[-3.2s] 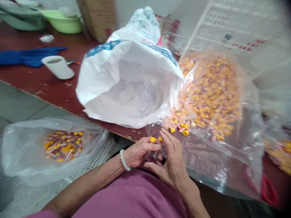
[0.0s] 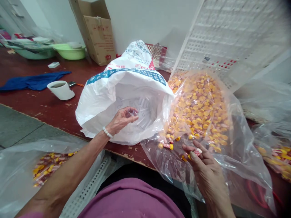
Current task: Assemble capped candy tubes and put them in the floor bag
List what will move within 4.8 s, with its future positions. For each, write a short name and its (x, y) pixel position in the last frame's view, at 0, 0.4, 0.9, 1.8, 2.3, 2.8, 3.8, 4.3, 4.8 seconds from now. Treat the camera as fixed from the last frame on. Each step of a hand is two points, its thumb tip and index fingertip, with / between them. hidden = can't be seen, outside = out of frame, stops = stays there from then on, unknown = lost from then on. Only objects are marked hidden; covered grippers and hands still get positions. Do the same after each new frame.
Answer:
yellow-capped candy stick: (195, 154) (159, 147) (158, 149) (160, 150) (162, 150) (160, 157) (140, 158) (49, 161) hidden
yellow-capped candy stick: (184, 158) (184, 158) (184, 158) (184, 158) (183, 156) (168, 156) (85, 157) (53, 157) hidden
clear plastic tubes: (133, 113) (148, 140) (151, 156) (156, 156) (157, 156) (157, 160) hidden hidden hidden
left hand: (138, 117)/(138, 113) (146, 137)/(144, 133) (156, 163)/(159, 158) (164, 160)/(164, 161) (165, 160)/(167, 153) (166, 163)/(169, 160) (152, 172)/(151, 167) (67, 158)/(64, 158) (58, 147)/(50, 141)
right hand: (191, 151)/(193, 142) (156, 146)/(157, 134) (152, 157)/(159, 132) (154, 167)/(161, 149) (187, 154)/(186, 149) (171, 163)/(174, 148) (135, 174)/(138, 153) unknown

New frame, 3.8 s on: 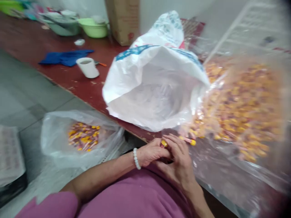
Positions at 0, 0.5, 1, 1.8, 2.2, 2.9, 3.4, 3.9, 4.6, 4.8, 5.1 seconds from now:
yellow-capped candy stick: (163, 144) (83, 127) hidden hidden hidden hidden hidden hidden hidden hidden hidden
yellow-capped candy stick: (113, 131) (86, 125) hidden hidden hidden hidden hidden hidden hidden hidden hidden
yellow-capped candy stick: hidden hidden hidden (207, 139) (213, 147) (171, 130) (171, 133) (176, 145) (173, 137) (172, 141) (171, 140)
yellow-capped candy stick: hidden hidden hidden (189, 140) (189, 140) (190, 140) (190, 139) (191, 148) (179, 140) (177, 146) (175, 144)
clear plastic tubes: hidden hidden hidden hidden (160, 107) (162, 132) (167, 138) (171, 146) (171, 143) (171, 145) (171, 149)
left hand: (175, 160)/(175, 156) (96, 128)/(93, 128) (90, 118)/(85, 111) (165, 116)/(165, 109) (163, 113)/(166, 106) (175, 138)/(175, 132) (176, 143)/(172, 137) (180, 151)/(182, 151) (185, 151)/(183, 144) (183, 159)/(184, 152) (183, 158)/(186, 153)

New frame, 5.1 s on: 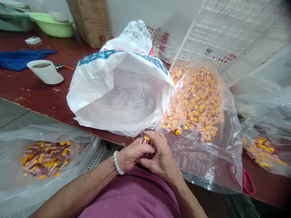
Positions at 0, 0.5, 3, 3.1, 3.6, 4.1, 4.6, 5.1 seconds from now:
clear plastic tubes: (146, 148) (146, 154) hidden hidden hidden hidden hidden hidden
clear plastic tubes: hidden hidden hidden hidden hidden (120, 90) (133, 91) (120, 104)
left hand: (157, 154)/(159, 149) (155, 158)/(157, 151) (37, 137)/(23, 133) (53, 127)/(47, 121) (121, 97)/(129, 97) (124, 93)/(125, 91) (137, 97)/(135, 93) (117, 107)/(120, 105)
right hand: (142, 156)/(146, 132) (141, 170)/(152, 133) (166, 131)/(171, 125) (166, 131)/(169, 125) (178, 134)/(178, 131) (175, 134)/(177, 131) (175, 133)/(175, 128) (176, 134)/(177, 131)

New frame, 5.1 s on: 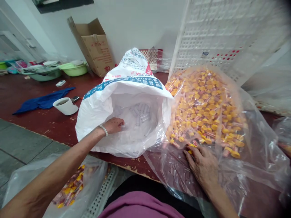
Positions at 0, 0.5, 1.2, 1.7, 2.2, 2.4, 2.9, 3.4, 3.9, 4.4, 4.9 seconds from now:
clear plastic tubes: (122, 124) (128, 133) (145, 157) (152, 167) (160, 168) (162, 170) (161, 174) (160, 179) (146, 180) hidden hidden
yellow-capped candy stick: hidden hidden (167, 151) (158, 162) (166, 162) (169, 167) (164, 169) (160, 167) (144, 171) hidden hidden
yellow-capped candy stick: hidden hidden hidden (202, 161) (204, 157) (185, 170) (174, 169) (166, 168) (146, 170) hidden hidden
left hand: (120, 128)/(123, 125) (136, 122)/(141, 123) (158, 167)/(161, 159) (163, 171)/(161, 168) (172, 172)/(171, 165) (175, 178)/(177, 170) (176, 188)/(175, 184) (176, 178)/(174, 184) (157, 184)/(159, 165) (59, 177)/(61, 175) (38, 164)/(24, 166)
right hand: (186, 150)/(188, 147) (185, 151)/(189, 144) (169, 152)/(172, 149) (152, 182)/(160, 159) (201, 155)/(200, 152) (184, 172)/(179, 163) (158, 195)/(164, 169) (158, 189)/(167, 158) (159, 187)/(169, 154) unknown

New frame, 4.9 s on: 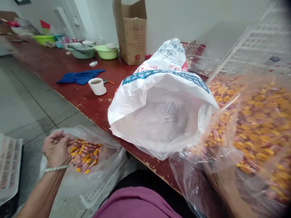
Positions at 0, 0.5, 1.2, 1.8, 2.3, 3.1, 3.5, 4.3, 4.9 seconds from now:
clear plastic tubes: hidden hidden (175, 125) (196, 163) (190, 195) (195, 186) (196, 192) (195, 191) (200, 196)
yellow-capped candy stick: hidden hidden hidden (232, 178) (232, 178) (228, 200) (210, 194) (199, 181) (206, 195)
yellow-capped candy stick: hidden hidden hidden hidden (241, 174) (241, 174) (233, 174) (220, 175) (218, 194)
left hand: (75, 132)/(66, 130) (177, 114)/(177, 113) (181, 126)/(180, 122) (201, 165)/(203, 159) outside (213, 211)/(211, 200) (216, 215)/(202, 207) (213, 202)/(204, 188) outside/(214, 206)
right hand: (200, 153)/(204, 148) (203, 158)/(204, 154) (213, 166)/(215, 161) (196, 172)/(198, 157) (195, 198)/(189, 190) (231, 205)/(226, 191) (207, 214)/(220, 190) (224, 179)/(216, 171) (228, 204)/(225, 194)

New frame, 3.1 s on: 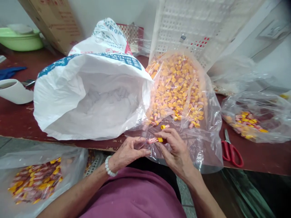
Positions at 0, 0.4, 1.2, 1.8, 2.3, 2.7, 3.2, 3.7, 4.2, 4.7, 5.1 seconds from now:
clear plastic tubes: (142, 144) (141, 147) (141, 147) (146, 148) (143, 151) hidden hidden hidden hidden hidden hidden
yellow-capped candy stick: (156, 140) (148, 142) (141, 139) (147, 145) (144, 143) (138, 145) hidden hidden hidden hidden hidden
yellow-capped candy stick: (165, 127) (165, 128) (165, 129) (152, 140) (150, 146) hidden hidden hidden hidden hidden hidden
left hand: (152, 152)/(154, 147) (152, 153)/(147, 154) (150, 146)/(149, 141) (159, 153)/(156, 149) (157, 156)/(152, 154) (150, 160)/(151, 155) unknown
right hand: (160, 142)/(156, 135) (147, 156)/(153, 137) (166, 130)/(162, 127) (155, 142)/(154, 137) (136, 168)/(145, 141) (137, 160)/(139, 138) (154, 136)/(156, 129) (151, 125)/(153, 118) (152, 124)/(153, 119) stops

